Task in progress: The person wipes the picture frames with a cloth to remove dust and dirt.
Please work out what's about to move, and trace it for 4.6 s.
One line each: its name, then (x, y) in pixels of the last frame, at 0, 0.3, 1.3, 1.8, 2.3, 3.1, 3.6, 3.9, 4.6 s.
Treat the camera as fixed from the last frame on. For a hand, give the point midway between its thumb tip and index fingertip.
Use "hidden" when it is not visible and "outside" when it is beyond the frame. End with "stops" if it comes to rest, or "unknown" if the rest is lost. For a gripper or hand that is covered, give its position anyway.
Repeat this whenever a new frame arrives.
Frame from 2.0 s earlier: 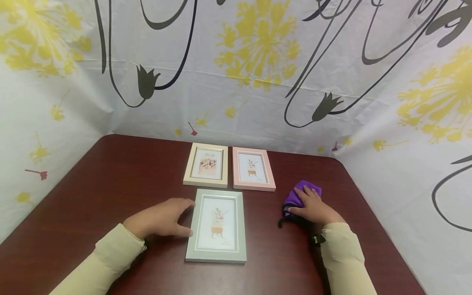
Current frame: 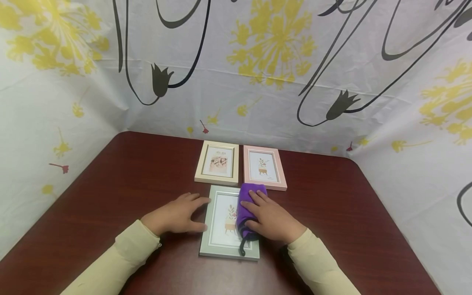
purple cleaning cloth with black trim: (251, 211) (251, 211) (247, 228) (251, 205) (251, 209) (248, 217) (250, 203) (250, 205) (247, 228)
right hand: (247, 212) (247, 212) (250, 235) (251, 209) (252, 213) (250, 221) (251, 205) (251, 208) (251, 230)

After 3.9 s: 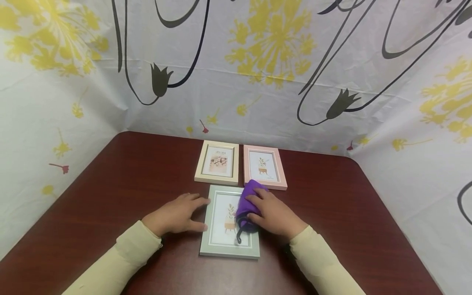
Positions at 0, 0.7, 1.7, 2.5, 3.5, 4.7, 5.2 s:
purple cleaning cloth with black trim: (250, 205) (247, 228) (249, 204) (232, 202) (246, 201) (233, 201) (242, 202)
right hand: (251, 208) (251, 230) (249, 204) (233, 205) (247, 203) (235, 203) (244, 205)

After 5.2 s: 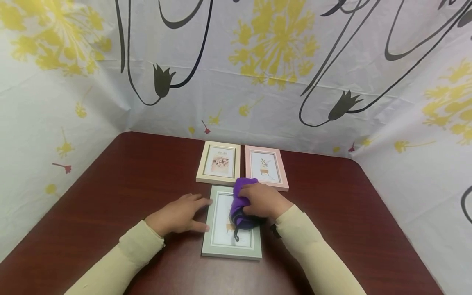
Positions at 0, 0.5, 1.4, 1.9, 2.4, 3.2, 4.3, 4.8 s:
purple cleaning cloth with black trim: (243, 202) (228, 202) (227, 214) (219, 242) (220, 242) (239, 247) (238, 246) (228, 244)
right hand: (246, 205) (229, 204) (230, 214) (223, 242) (223, 247) (242, 248) (240, 247) (230, 246)

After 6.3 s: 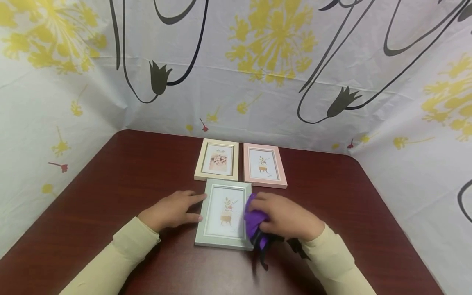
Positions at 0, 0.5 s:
purple cleaning cloth with black trim: (257, 221) (300, 204)
pale green picture frame: (226, 214) (213, 213)
left hand: (207, 207) (195, 208)
right hand: (261, 220) (302, 196)

